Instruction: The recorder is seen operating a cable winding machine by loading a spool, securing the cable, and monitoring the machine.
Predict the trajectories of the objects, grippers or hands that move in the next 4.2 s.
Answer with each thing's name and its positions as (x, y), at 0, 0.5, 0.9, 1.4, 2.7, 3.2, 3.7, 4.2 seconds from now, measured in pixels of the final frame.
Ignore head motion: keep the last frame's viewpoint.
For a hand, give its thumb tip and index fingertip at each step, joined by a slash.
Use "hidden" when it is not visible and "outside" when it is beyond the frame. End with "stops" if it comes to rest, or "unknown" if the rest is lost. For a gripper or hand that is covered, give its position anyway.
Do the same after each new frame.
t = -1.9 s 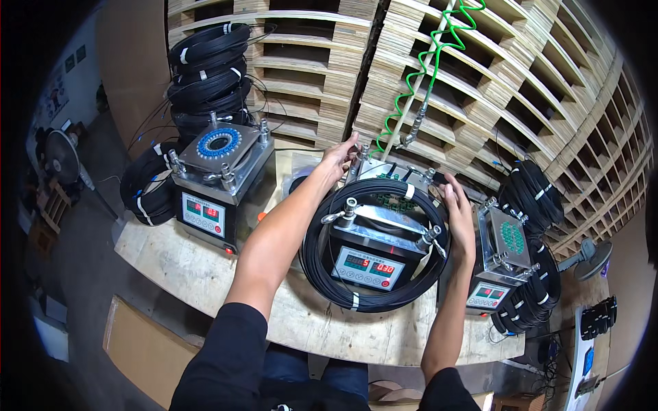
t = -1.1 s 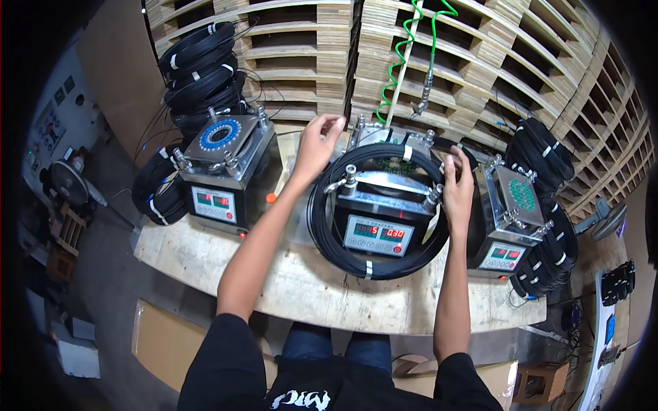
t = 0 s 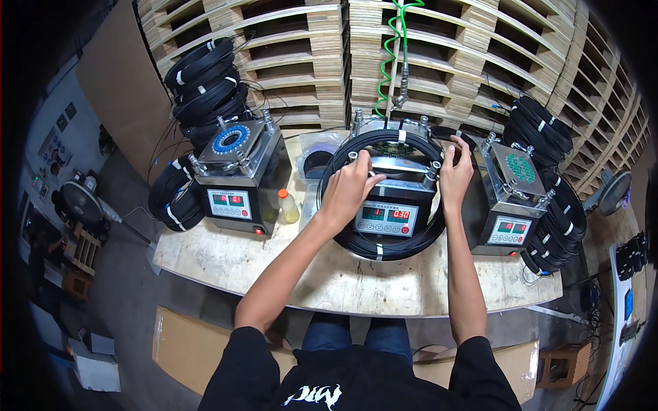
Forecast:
left hand: (379, 176)/(364, 168) (343, 154)/(333, 140) (351, 166)/(338, 148) (355, 165)/(340, 147) (371, 127)/(366, 115) (385, 125)/(383, 112) (375, 135)/(374, 130) (372, 90)/(373, 92)
right hand: (451, 147)/(451, 139) (445, 175)/(447, 182) (441, 182)/(447, 185) (439, 186)/(446, 183) (403, 131)/(398, 132) (401, 129)/(400, 126) (398, 130)/(405, 125) (429, 124)/(424, 120)

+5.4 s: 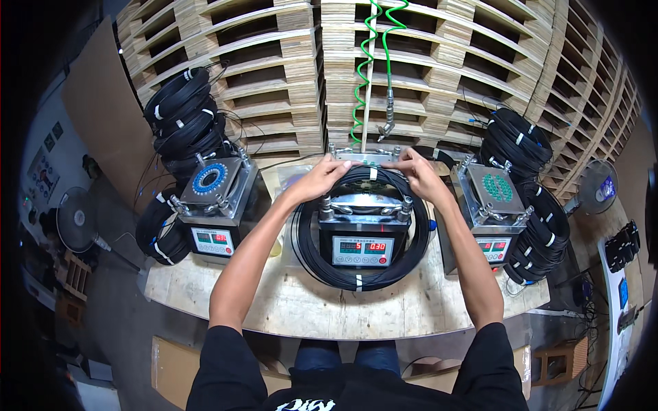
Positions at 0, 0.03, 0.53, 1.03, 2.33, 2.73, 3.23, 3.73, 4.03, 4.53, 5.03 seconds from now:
black cable coil with white tape: (361, 228) (361, 228) (361, 228) (360, 305) (344, 327) stops
square metal plate with green sockets: (365, 177) (365, 177) (365, 177) (365, 177) (365, 177) (365, 177) (365, 177) (364, 158) (351, 147) (330, 139) (330, 139)
left hand: (351, 168)/(358, 159) (352, 169)/(358, 161) (344, 182)/(341, 167) (347, 246)/(333, 236) (336, 287)/(328, 281) (334, 283)/(328, 275) (320, 184)/(321, 181) (342, 179)/(337, 161) (329, 170)/(329, 165) (320, 173)/(318, 173) (321, 172)/(307, 188)
right hand: (411, 173)/(382, 162) (408, 174)/(383, 163) (390, 184)/(386, 165) (387, 248)/(378, 228) (372, 291)/(361, 274) (367, 285)/(361, 273) (413, 171)/(410, 171) (395, 137)/(392, 143) (372, 116)/(372, 126) (343, 126)/(343, 116) (381, 118)/(389, 100)

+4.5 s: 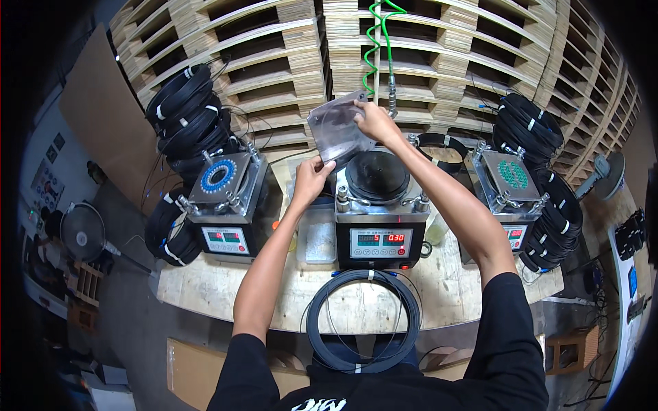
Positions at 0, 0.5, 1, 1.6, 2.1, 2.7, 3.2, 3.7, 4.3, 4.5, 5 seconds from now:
metal spray gun with green hose: (393, 108) (393, 108) (395, 105) (389, 172) (428, 168) (385, 119) (391, 122) (434, 161) (445, 156) (439, 181) (458, 207)
left hand: (331, 164)/(329, 164) (332, 163)/(318, 180) (329, 163)/(322, 175) (334, 161)/(331, 161) (333, 161)/(331, 159) (335, 161)/(334, 160) (335, 160)/(333, 158) (332, 160)/(330, 158) (332, 160)/(330, 160) (332, 161)/(331, 159) (330, 160)/(326, 158)
right hand: (353, 115)/(351, 105) (388, 105)/(395, 87) (382, 106)/(388, 106) (390, 162)/(389, 150) (423, 159)/(418, 156) (388, 109)/(384, 107) (386, 116)/(383, 117) (422, 153)/(418, 152) (428, 145)/(425, 144) (419, 169)/(415, 167) (442, 188)/(434, 183)

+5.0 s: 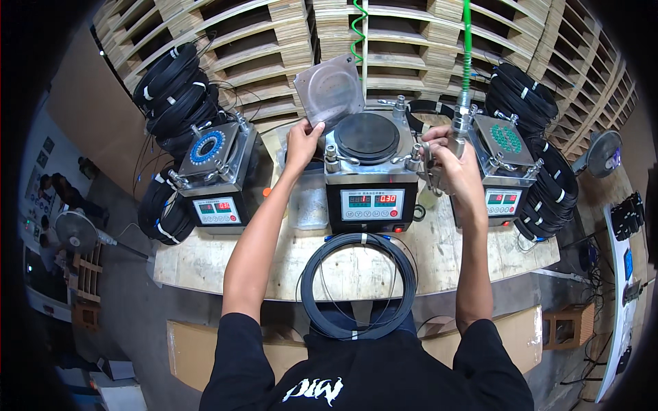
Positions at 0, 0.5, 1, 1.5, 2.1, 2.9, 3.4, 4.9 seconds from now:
metal spray gun with green hose: (450, 150) (508, 162) (577, 175) (441, 111) (408, 100) (413, 110) (412, 114) (475, 110)
round black rubber pad: (366, 135) (377, 135) (366, 133) (351, 101) (349, 103) (346, 104) (347, 112) (373, 136)
left hand: (323, 123)/(319, 122) (376, 156)/(374, 139) (368, 132)/(381, 125) (342, 111)/(344, 96) (339, 111)/(338, 96) (335, 109)/(329, 95) (347, 120)/(353, 106) (387, 148)/(383, 129)
right hand: (436, 145)/(427, 140) (448, 160)/(440, 157) (447, 148)/(439, 144) (392, 111)/(386, 110) (406, 96)/(402, 97) (405, 105)/(399, 101) (402, 115)/(394, 106) (438, 106)/(432, 98)

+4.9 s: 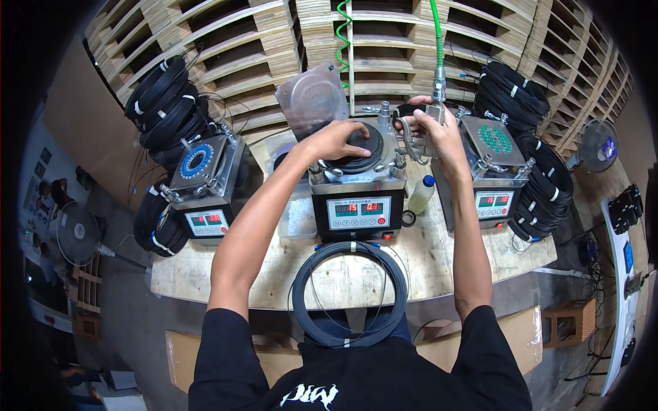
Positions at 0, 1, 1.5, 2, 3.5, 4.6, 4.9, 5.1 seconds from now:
metal spray gun with green hose: (430, 118) (381, 62) (360, 70) stops
small bottle with blue cap: (422, 194) (422, 194) (422, 194) (427, 185) (345, 117) (433, 195) (422, 201) (422, 201)
left hand: (369, 155)/(366, 136) (303, 132)/(299, 127) (297, 133)/(296, 133) (307, 131)/(304, 133) (315, 131)/(311, 132) (311, 130)/(308, 131) (307, 134)/(303, 137) (313, 132)/(313, 131)
right hand: (418, 110)/(412, 103) (371, 59)/(378, 59) (402, 115)/(406, 106) (417, 186)/(432, 171) (352, 106)/(351, 106) (421, 189)/(442, 171) (341, 76)/(340, 73) (301, 66)/(308, 65)

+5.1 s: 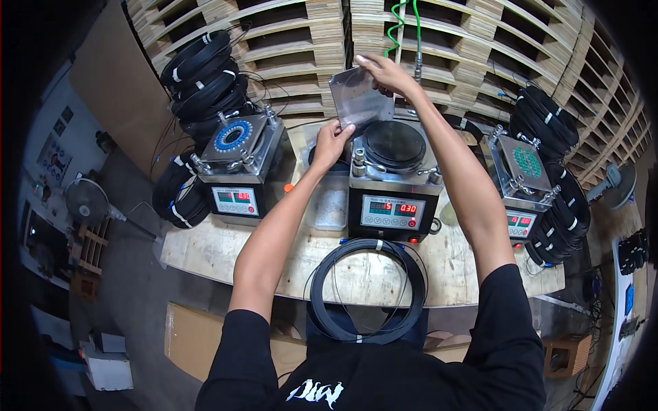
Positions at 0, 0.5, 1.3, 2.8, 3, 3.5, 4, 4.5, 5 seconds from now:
black cable coil with white tape: (368, 291) (368, 291) (368, 291) (310, 280) (238, 222) (220, 169) (225, 180) (230, 181) (216, 182)
square metal plate with green sockets: (361, 98) (397, 113) (395, 138) stops
left hand: (354, 126)/(353, 126) (373, 138)/(367, 110) (361, 143)/(359, 129) (266, 252)/(262, 231) (194, 198)/(190, 176) (195, 148)/(201, 134) (197, 157)/(205, 147) (201, 154)/(210, 146) (186, 152)/(193, 143)
right hand: (353, 60)/(358, 60) (422, 98)/(425, 97) (425, 141)/(426, 131) (355, 240)/(347, 216) (275, 174)/(268, 147) (254, 133)/(251, 112) (256, 148)/(256, 132) (259, 145)/(259, 127) (250, 142)/(245, 134)

